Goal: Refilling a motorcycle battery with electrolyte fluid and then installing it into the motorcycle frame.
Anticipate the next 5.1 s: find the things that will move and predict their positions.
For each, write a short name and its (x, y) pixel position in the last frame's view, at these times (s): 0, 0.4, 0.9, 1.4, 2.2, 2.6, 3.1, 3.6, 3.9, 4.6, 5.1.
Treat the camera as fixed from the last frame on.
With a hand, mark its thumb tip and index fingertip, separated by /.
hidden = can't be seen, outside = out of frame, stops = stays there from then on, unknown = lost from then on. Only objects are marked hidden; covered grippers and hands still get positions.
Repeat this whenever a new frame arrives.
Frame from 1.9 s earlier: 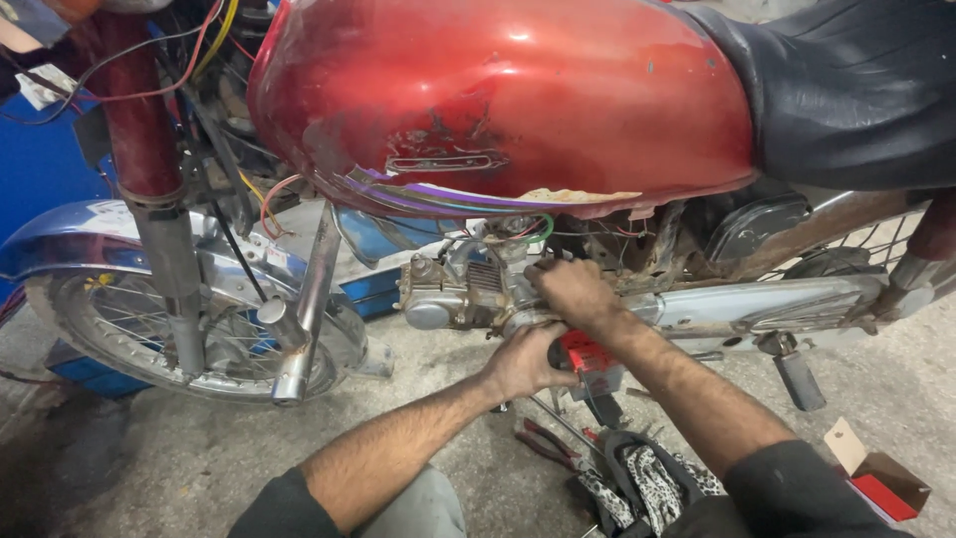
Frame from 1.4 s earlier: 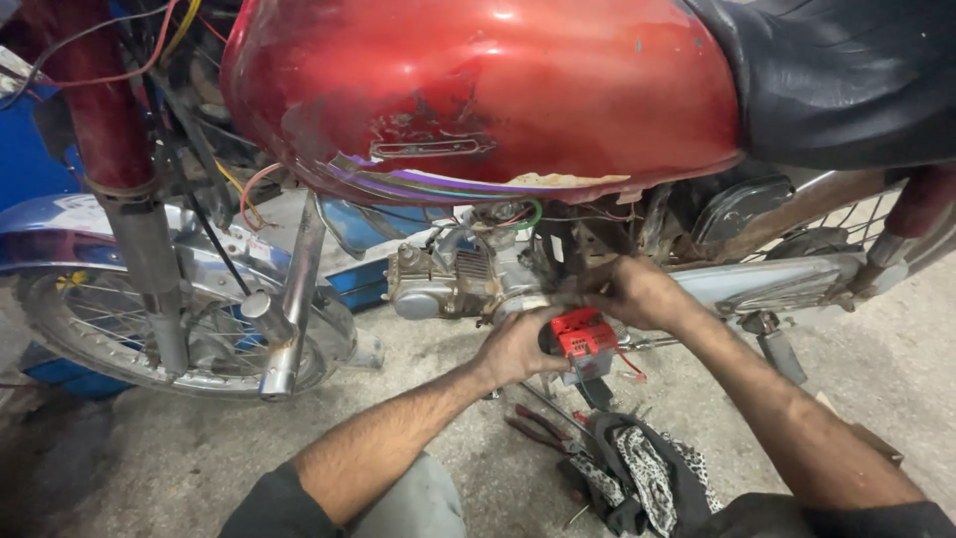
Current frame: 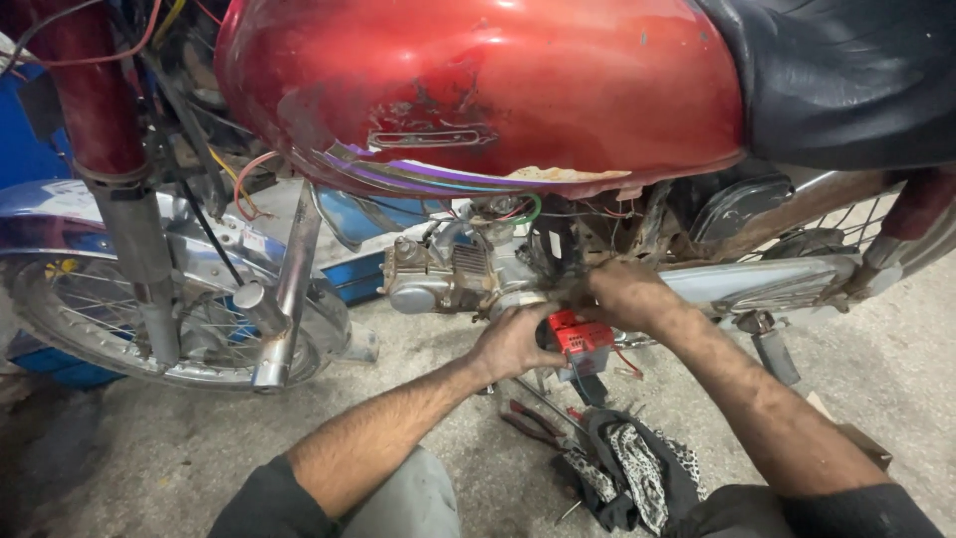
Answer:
left hand: (570, 376)/(562, 322) (571, 371)/(564, 315) (574, 374)/(566, 315) (570, 372)/(561, 314) (571, 372)/(563, 318) (571, 370)/(560, 319) (570, 369)/(563, 317) (570, 370)/(562, 315) (564, 362)/(557, 330) (575, 365)/(566, 320) (578, 365)/(563, 297)
right hand: (579, 319)/(586, 315) (572, 323)/(586, 316) (572, 321)/(582, 316) (580, 322)/(579, 318) (580, 320)/(584, 316) (567, 320)/(590, 318) (584, 316)/(580, 313) (565, 291)/(566, 287) (525, 257)/(526, 264) (572, 294)/(567, 280) (573, 315)/(567, 309)

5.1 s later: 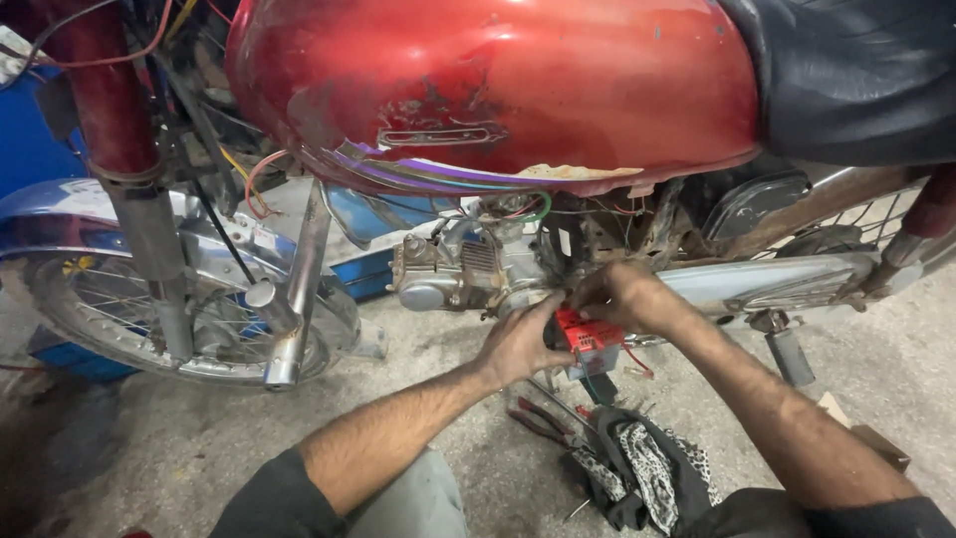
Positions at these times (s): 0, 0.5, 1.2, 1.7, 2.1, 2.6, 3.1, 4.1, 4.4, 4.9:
left hand: (586, 364)/(571, 296) (583, 361)/(566, 314) (582, 362)/(569, 307) (582, 361)/(566, 303) (587, 364)/(568, 310) (583, 361)/(567, 292) (578, 370)/(560, 290) (571, 359)/(560, 329) (574, 362)/(566, 321) (587, 369)/(573, 311)
right hand: (582, 315)/(575, 308) (567, 326)/(564, 318) (559, 328)/(568, 323) (563, 334)/(583, 326) (559, 323)/(578, 322) (556, 332)/(577, 323) (562, 324)/(575, 326) (539, 271)/(538, 278) (531, 286)/(529, 279) (586, 317)/(580, 309)

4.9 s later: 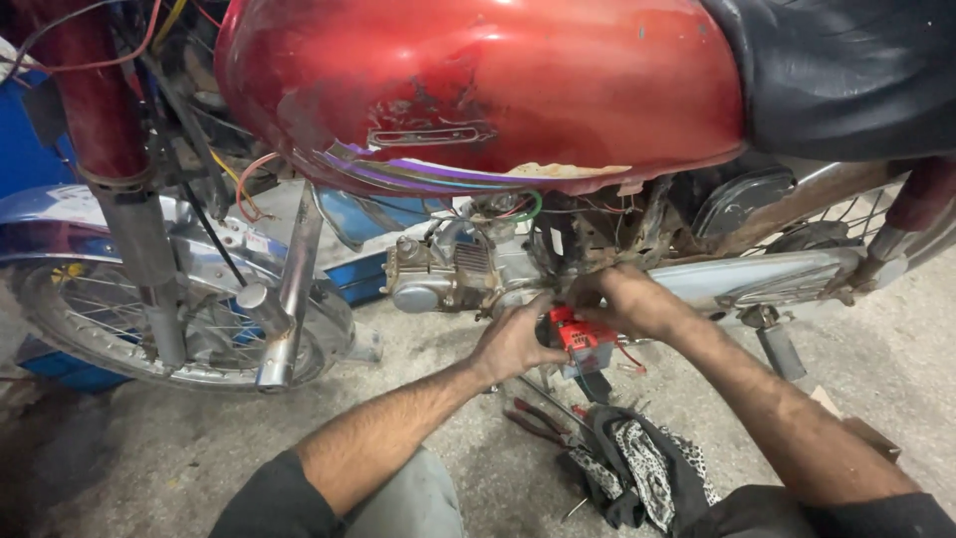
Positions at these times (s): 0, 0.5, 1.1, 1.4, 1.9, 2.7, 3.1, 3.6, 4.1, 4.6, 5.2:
left hand: (581, 366)/(565, 309) (584, 365)/(560, 321) (585, 361)/(561, 315) (584, 360)/(557, 319) (582, 360)/(556, 318) (583, 362)/(557, 316) (581, 365)/(556, 322) (572, 358)/(552, 326) (570, 360)/(551, 336) (574, 365)/(565, 321) (574, 364)/(564, 319)
right hand: (578, 315)/(573, 306) (567, 325)/(564, 323) (566, 323)/(565, 319) (561, 320)/(566, 315) (569, 322)/(567, 317) (565, 320)/(565, 320) (568, 329)/(571, 327) (555, 287)/(559, 294) (522, 260)/(523, 266) (578, 305)/(568, 298) (571, 318)/(568, 311)

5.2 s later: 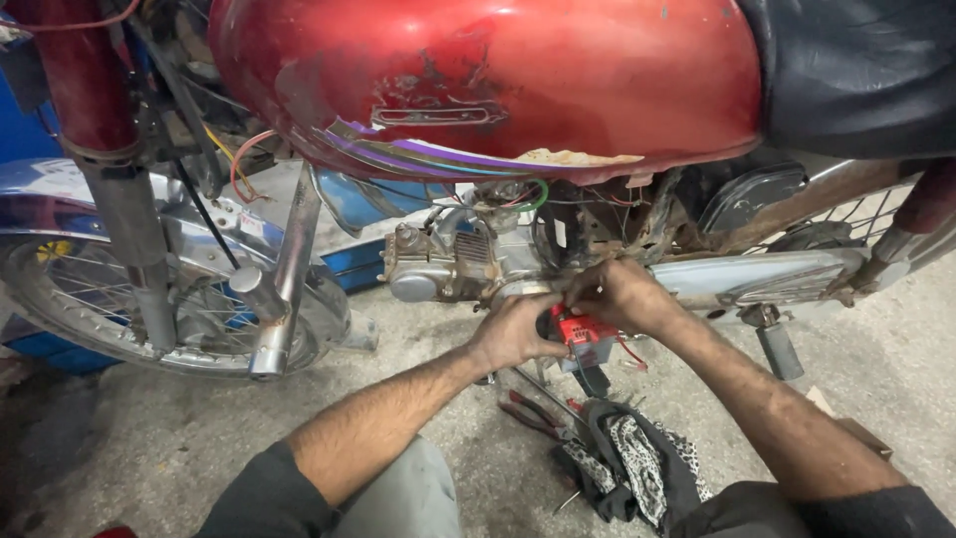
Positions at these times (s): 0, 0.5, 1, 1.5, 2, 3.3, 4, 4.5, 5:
right hand: (572, 311)/(569, 305) (582, 316)/(571, 310) (573, 318)/(580, 313) (572, 311)/(574, 306) (574, 316)/(583, 312) (579, 322)/(579, 320) (579, 324)/(590, 312) (570, 311)/(569, 314) (600, 301)/(584, 293)

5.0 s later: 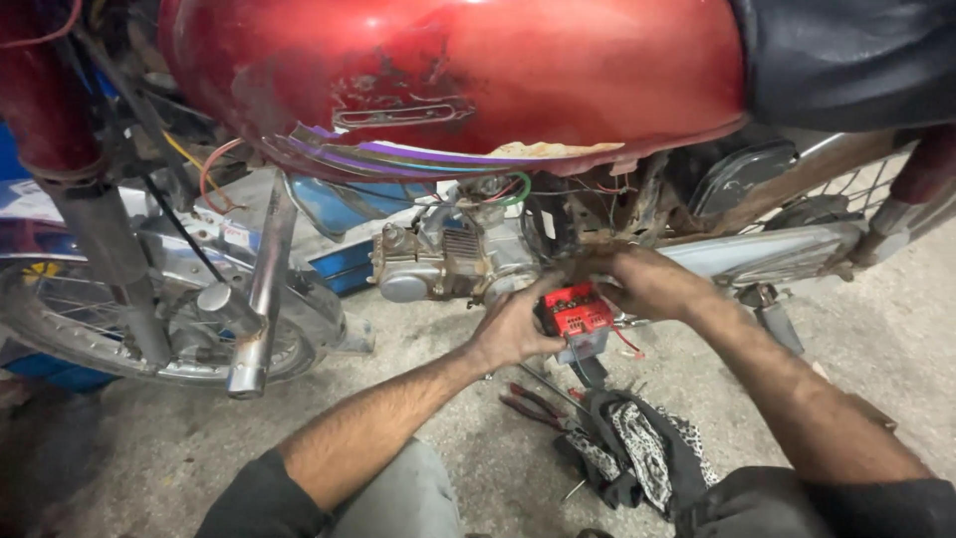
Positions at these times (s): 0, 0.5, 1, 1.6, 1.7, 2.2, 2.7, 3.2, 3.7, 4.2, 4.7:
red-topped motorcycle battery: (577, 317) (605, 324) (705, 253) (651, 169) (648, 163) (679, 139) stops
left hand: (570, 348)/(567, 283) (560, 274)/(565, 243) (618, 171)/(618, 173) (601, 168)/(599, 176) (595, 171)/(594, 180) (599, 213)/(586, 203) (611, 195)/(600, 194) (633, 175)/(635, 183) (643, 174)/(634, 184) (652, 178)/(641, 180) (631, 181)/(627, 180)
right hand: (594, 288)/(577, 280) (606, 359)/(586, 290) (664, 291)/(663, 221) (644, 196)/(650, 173) (649, 191)/(646, 176) (654, 206)/(645, 199) (636, 182)/(638, 176) (645, 198)/(647, 201) (629, 222)/(645, 209) (639, 205)/(642, 207) (641, 207)/(644, 208)

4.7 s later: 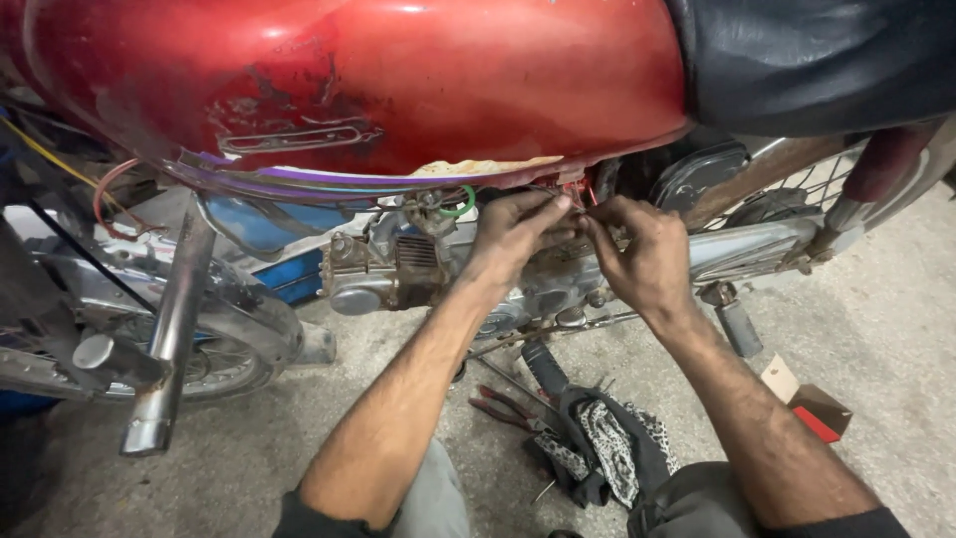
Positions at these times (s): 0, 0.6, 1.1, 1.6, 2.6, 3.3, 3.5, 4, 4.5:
left hand: (570, 200)/(569, 196) (588, 198)/(582, 200) (590, 196)/(586, 196) (577, 197)/(577, 201) (582, 200)/(581, 198) (571, 196)/(572, 194) stops
right hand: (583, 224)/(586, 226) (581, 213)/(591, 212) (608, 206)/(597, 206) (578, 224)/(585, 204) (580, 216)/(585, 214) (592, 246)/(606, 207) (593, 235)/(594, 219) (593, 223)/(595, 212) (592, 220)/(594, 210)

